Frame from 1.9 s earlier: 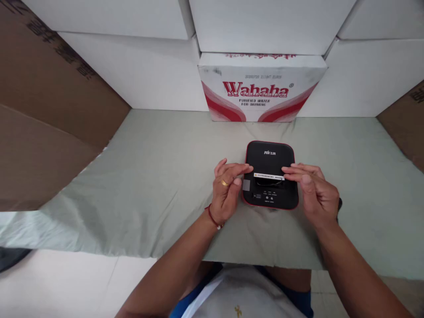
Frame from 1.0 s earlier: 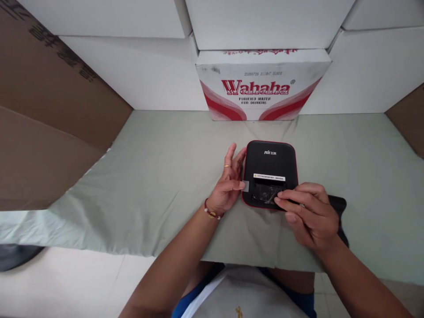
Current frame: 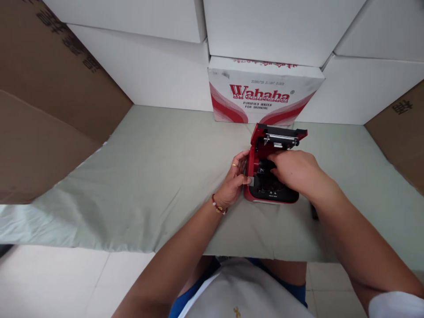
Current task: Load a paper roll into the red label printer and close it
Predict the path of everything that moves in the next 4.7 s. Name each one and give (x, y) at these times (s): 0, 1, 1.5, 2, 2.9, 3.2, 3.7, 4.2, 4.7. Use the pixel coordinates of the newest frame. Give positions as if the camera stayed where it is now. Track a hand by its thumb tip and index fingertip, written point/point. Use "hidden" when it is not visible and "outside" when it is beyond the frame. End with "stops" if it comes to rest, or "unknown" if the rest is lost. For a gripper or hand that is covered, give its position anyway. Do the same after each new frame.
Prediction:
black paper roll with white core: (266, 166) (267, 165) (290, 172) (307, 214) (300, 209) stops
black paper roll with white core: (315, 210) (315, 210) (315, 210) (315, 210) (341, 200) (272, 166) (266, 160) (267, 165) hidden
left hand: (252, 179)/(249, 153) (251, 179)/(250, 154) (251, 178)/(250, 154) (251, 178)/(250, 153) (249, 175)/(244, 154) (241, 188)/(239, 166) (269, 209)/(281, 196) (272, 206)/(284, 201) (271, 204)/(280, 197)
right hand: (275, 168)/(270, 165) (276, 167)/(268, 163) (288, 176)/(275, 164) (307, 218)/(294, 205) (318, 201)/(311, 184) (273, 169)/(269, 162) (268, 162)/(263, 158) (285, 157)/(282, 140) (301, 172)/(293, 153)

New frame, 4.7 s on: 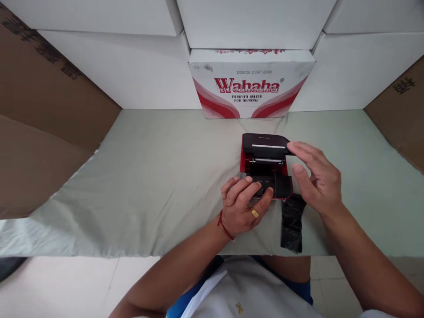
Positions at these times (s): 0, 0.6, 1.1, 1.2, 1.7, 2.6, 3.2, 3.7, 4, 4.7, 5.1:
black paper roll with white core: (293, 201) (293, 201) (293, 201) (293, 201) (293, 201) (293, 201) (293, 201) (298, 201) (321, 208) (262, 157) (260, 159)
black paper roll with white core: hidden hidden hidden hidden hidden (259, 158) (287, 187) (327, 229) stops
left hand: (265, 200)/(273, 193) (245, 190)/(244, 160) (240, 179)/(242, 159) (243, 179)/(237, 156) (244, 179)/(228, 142) (244, 176)/(240, 149) (243, 176)/(241, 149) (243, 176)/(241, 149) (243, 175)/(241, 150) (259, 205)/(263, 181) (265, 206)/(280, 193)
right hand: (293, 165)/(284, 146) (285, 178)/(274, 175) (287, 186)/(273, 177) (282, 205)/(265, 189) (275, 203)/(264, 198) (266, 159)/(262, 156) unknown

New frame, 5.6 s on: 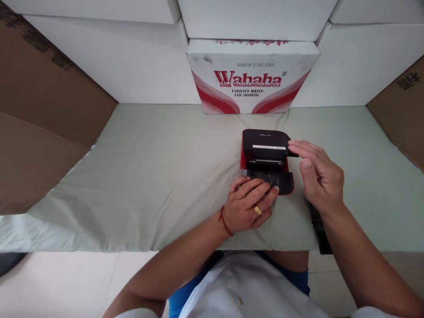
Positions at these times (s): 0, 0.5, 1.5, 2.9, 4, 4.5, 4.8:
black paper roll with white core: hidden hidden hidden (316, 216) (287, 201) stops
black paper roll with white core: (316, 214) (316, 214) (316, 214) (316, 214) (297, 176) (262, 154) (259, 162)
left hand: (268, 202)/(278, 192) (250, 188)/(254, 160) (245, 172)/(225, 137) (245, 170)/(242, 144) (225, 162)/(229, 157) (264, 203)/(272, 192) (263, 198)/(274, 188)
right hand: (301, 162)/(286, 149) (294, 173)/(280, 168) (280, 202)/(269, 191) (315, 224)/(306, 211) (296, 184)/(283, 168) (263, 154)/(257, 149) (261, 156)/(255, 153)

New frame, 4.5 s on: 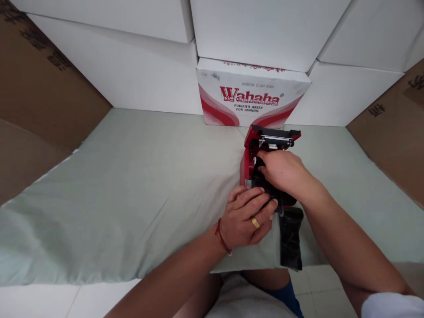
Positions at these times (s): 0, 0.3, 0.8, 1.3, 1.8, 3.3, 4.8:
black paper roll with white core: (291, 214) (291, 214) (291, 214) (291, 214) (291, 214) (291, 214) (321, 216)
black paper roll with white core: (262, 165) (262, 173) (263, 168) hidden hidden (260, 167) (321, 208)
left hand: (269, 215)/(278, 203) (268, 210)/(279, 199) (269, 207)/(277, 200) (268, 207)/(278, 201) (245, 191)/(255, 167) (249, 186)/(244, 155) (248, 184)/(245, 156)
right hand: (263, 166)/(257, 160) (264, 167)/(257, 164) (298, 147)/(289, 134) (292, 188)/(282, 176) (292, 190)/(282, 179) (270, 168)/(264, 168) (315, 221)/(303, 205)

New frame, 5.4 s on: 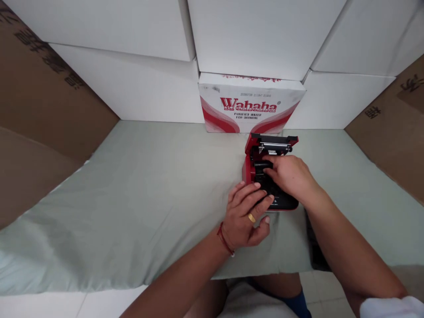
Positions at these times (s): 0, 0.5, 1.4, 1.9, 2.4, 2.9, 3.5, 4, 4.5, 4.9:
black paper roll with white core: (264, 168) (263, 173) (263, 173) (263, 173) (263, 173) (263, 173) (260, 174) (269, 165) (310, 202) (301, 219)
black paper roll with white core: (314, 233) (314, 233) (314, 233) (314, 233) (314, 233) (314, 233) (314, 233) (314, 233) (314, 233) (320, 210)
left hand: (265, 217)/(275, 197) (268, 215)/(284, 199) (269, 213)/(282, 206) (256, 209)/(264, 194) (253, 189)/(236, 152) (250, 190)/(239, 157) (251, 189)/(244, 159) stops
right hand: (267, 168)/(261, 161) (312, 136)/(306, 126) (294, 186)/(278, 183) (294, 208)/(279, 202) (290, 207)/(280, 203) (290, 184)/(285, 194) (269, 171)/(264, 171) (268, 169)/(264, 166) (310, 209)/(298, 202) (315, 208)/(310, 201)

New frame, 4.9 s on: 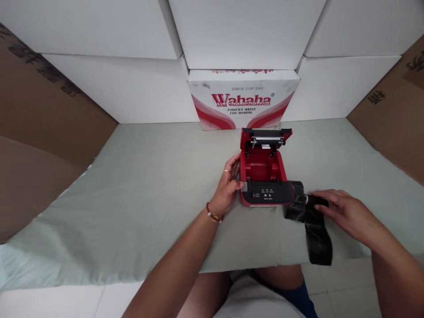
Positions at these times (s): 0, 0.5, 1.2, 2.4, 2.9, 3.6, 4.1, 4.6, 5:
black paper roll with white core: (317, 202) (292, 184) (259, 161) hidden hidden hidden (258, 169) (259, 166) (262, 167)
left hand: (245, 184)/(241, 155) (244, 182)/(239, 156) (265, 212)/(276, 200) (254, 202)/(257, 178) (244, 186)/(241, 158) (247, 187)/(236, 145) (247, 183)/(236, 144) (244, 174)/(237, 144) (238, 164)/(237, 147)

